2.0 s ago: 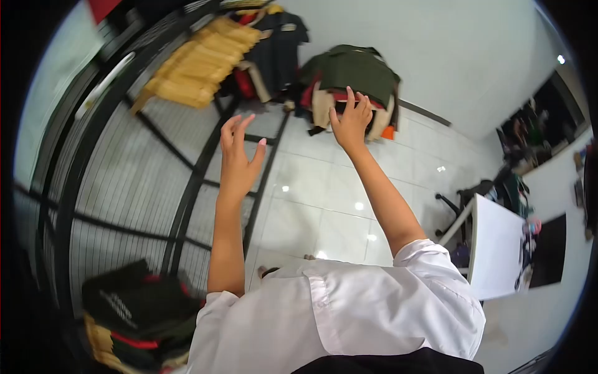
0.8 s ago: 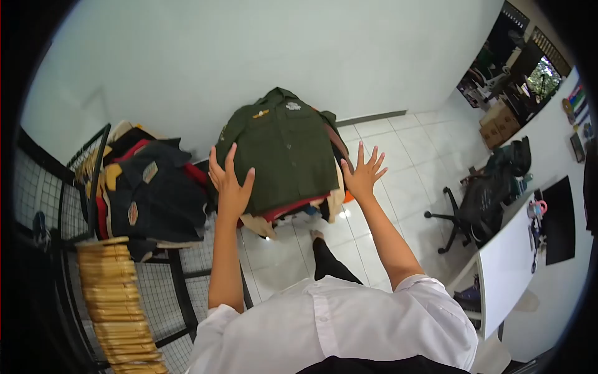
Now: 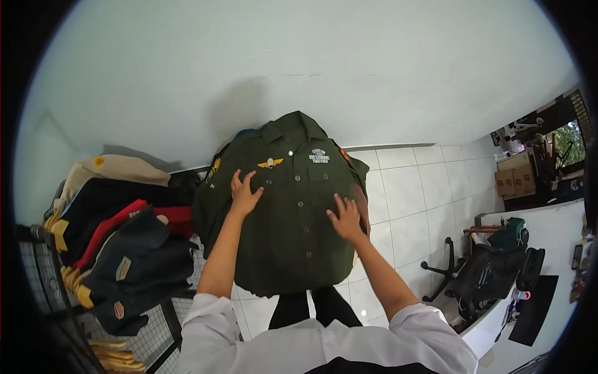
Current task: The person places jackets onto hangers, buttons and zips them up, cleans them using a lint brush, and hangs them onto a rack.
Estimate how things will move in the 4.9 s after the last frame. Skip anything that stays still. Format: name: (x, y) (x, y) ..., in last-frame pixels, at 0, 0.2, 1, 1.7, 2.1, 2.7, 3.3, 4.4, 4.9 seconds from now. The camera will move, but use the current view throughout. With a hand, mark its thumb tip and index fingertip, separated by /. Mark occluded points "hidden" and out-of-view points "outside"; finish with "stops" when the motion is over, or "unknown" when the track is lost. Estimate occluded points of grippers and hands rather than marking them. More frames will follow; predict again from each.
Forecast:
olive green button-up jacket with wing badge: (292, 206) (292, 206) (294, 207) (281, 302) outside outside outside outside outside
left hand: (259, 189)/(250, 171) (249, 158)/(237, 148) (262, 178)/(254, 171) outside outside unknown
right hand: (329, 213)/(339, 194) (317, 212)/(327, 195) (322, 219)/(333, 200) (294, 270)/(279, 267) (271, 353)/(279, 353) outside outside unknown

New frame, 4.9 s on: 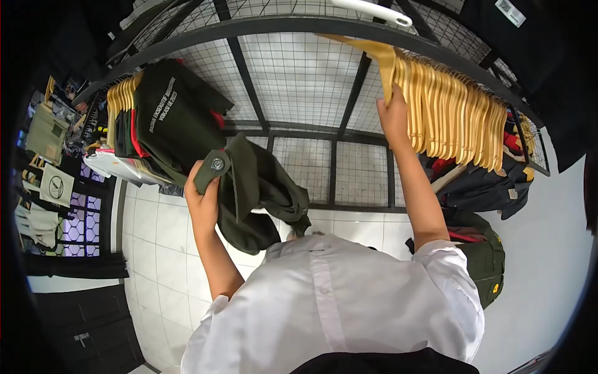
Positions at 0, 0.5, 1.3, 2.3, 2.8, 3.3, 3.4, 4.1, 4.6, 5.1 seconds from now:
olive green button-up jacket with wing badge: (252, 189) (229, 183) (225, 203) (257, 203) (252, 196) (265, 205) (262, 204) (260, 204) (274, 188) (268, 190)
wooden hanger: (384, 60) (362, 138) (332, 151) (295, 133) (255, 137) (249, 157) (236, 161) (213, 171) (261, 146) (281, 157)
left hand: (217, 176)/(217, 166) (190, 164)/(187, 157) (187, 186)/(182, 172) (244, 182)/(236, 164) (214, 194)/(207, 175) (207, 205)/(204, 184) (200, 206)/(197, 185) (190, 206)/(190, 191) (232, 187)/(226, 173) (238, 193)/(237, 171)
right hand: (383, 98)/(393, 82) (366, 178)/(369, 179) (334, 183)/(337, 182) (321, 169)/(331, 156) (320, 169)/(327, 151) (334, 161)/(336, 142) (335, 167)/(335, 150) (347, 182)/(334, 160) (327, 164)/(333, 153) (295, 145)/(282, 132)

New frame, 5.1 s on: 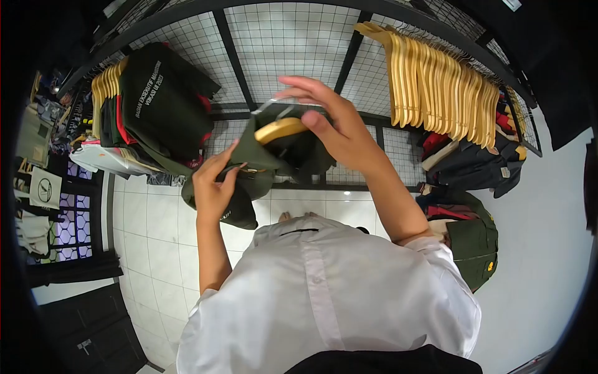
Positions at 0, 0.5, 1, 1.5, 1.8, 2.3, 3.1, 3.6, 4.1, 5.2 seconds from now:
olive green button-up jacket with wing badge: (266, 161) (268, 170) (286, 171) (297, 146) (277, 132) (269, 97) (281, 80) (281, 94) (274, 99) (292, 90)
wooden hanger: (278, 128) (267, 138) (275, 131) (309, 98) (293, 60) (273, 26) (276, 30) stops
left hand: (234, 166)/(233, 142) (218, 170)/(223, 148) (274, 147)/(266, 117) (276, 115)/(274, 92) (264, 83)/(257, 60) (251, 44)/(243, 27) (278, 115)/(280, 96) (266, 99)/(273, 88) (253, 104)/(253, 100) (273, 94)/(278, 78)
right hand: (306, 99)/(288, 90) (272, 104)/(263, 111) (275, 92)/(258, 87) (317, 40)/(309, 5) (289, 5)/outside outside (288, 82)/(298, 88) (293, 111)/(297, 113) (275, 117)/(283, 120) (281, 106)/(283, 103)

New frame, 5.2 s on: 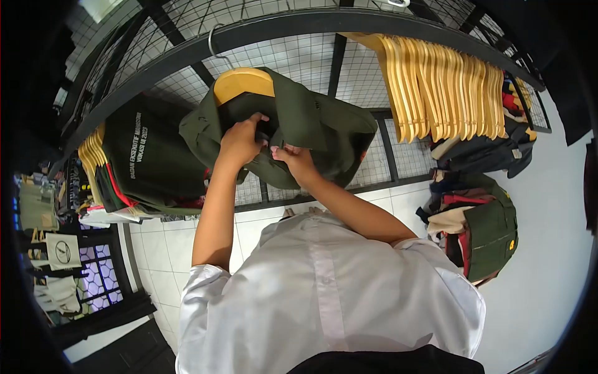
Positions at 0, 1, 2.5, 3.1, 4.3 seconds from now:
olive green button-up jacket with wing badge: (282, 131) (277, 120) (275, 129) (270, 131) (269, 132)
left hand: (263, 143)/(263, 122) (262, 140)/(260, 121) (268, 151)/(269, 145) stops

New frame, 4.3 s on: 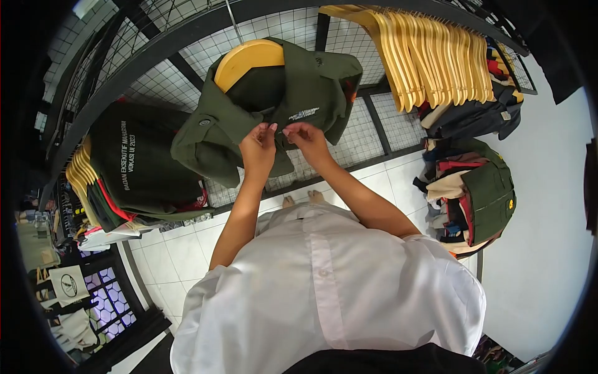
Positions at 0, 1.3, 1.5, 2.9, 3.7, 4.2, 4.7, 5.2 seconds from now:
left hand: (275, 125)/(272, 132) (264, 131)/(262, 129) (264, 132)/(262, 130) (269, 134)/(269, 126) (259, 125)/(257, 121) (266, 116)/(262, 115) (266, 114)/(265, 115) (257, 92)/(256, 89)
right hand: (288, 132)/(286, 132) (277, 129)/(281, 125) (270, 135)/(275, 128) (282, 121)/(285, 125) (279, 129)/(284, 127) (277, 129)/(282, 122) (274, 127)/(283, 114) (265, 104)/(274, 98)

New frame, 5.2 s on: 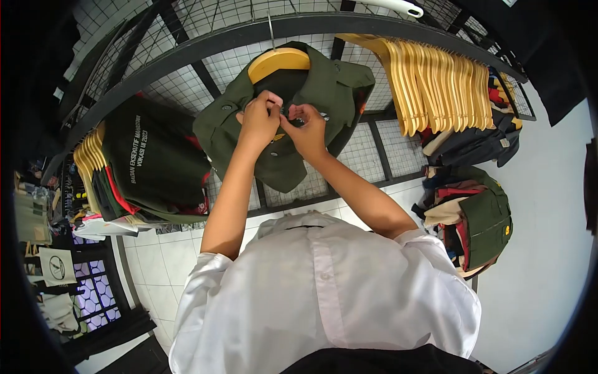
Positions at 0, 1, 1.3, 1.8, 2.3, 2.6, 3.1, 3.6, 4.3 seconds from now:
olive green button-up jacket with wing badge: (283, 122) (283, 121) (285, 123) (279, 119) (292, 115) (296, 122) (294, 124) (292, 122) (282, 117)
left hand: (276, 105)/(276, 102) (284, 121)/(282, 114) (295, 147)/(293, 136) (278, 109)/(266, 118) (282, 117)/(279, 120) (285, 124)/(285, 125) (284, 126)/(286, 128) (280, 125)/(281, 129) (302, 136)/(302, 125)
right hand: (283, 117)/(291, 112) (284, 122)/(291, 119) (296, 123)/(299, 118) (292, 133)/(294, 129) (297, 128)/(302, 126) (295, 126)/(300, 122) (293, 133)/(297, 126) (288, 133)/(297, 123) (290, 136)/(299, 121)

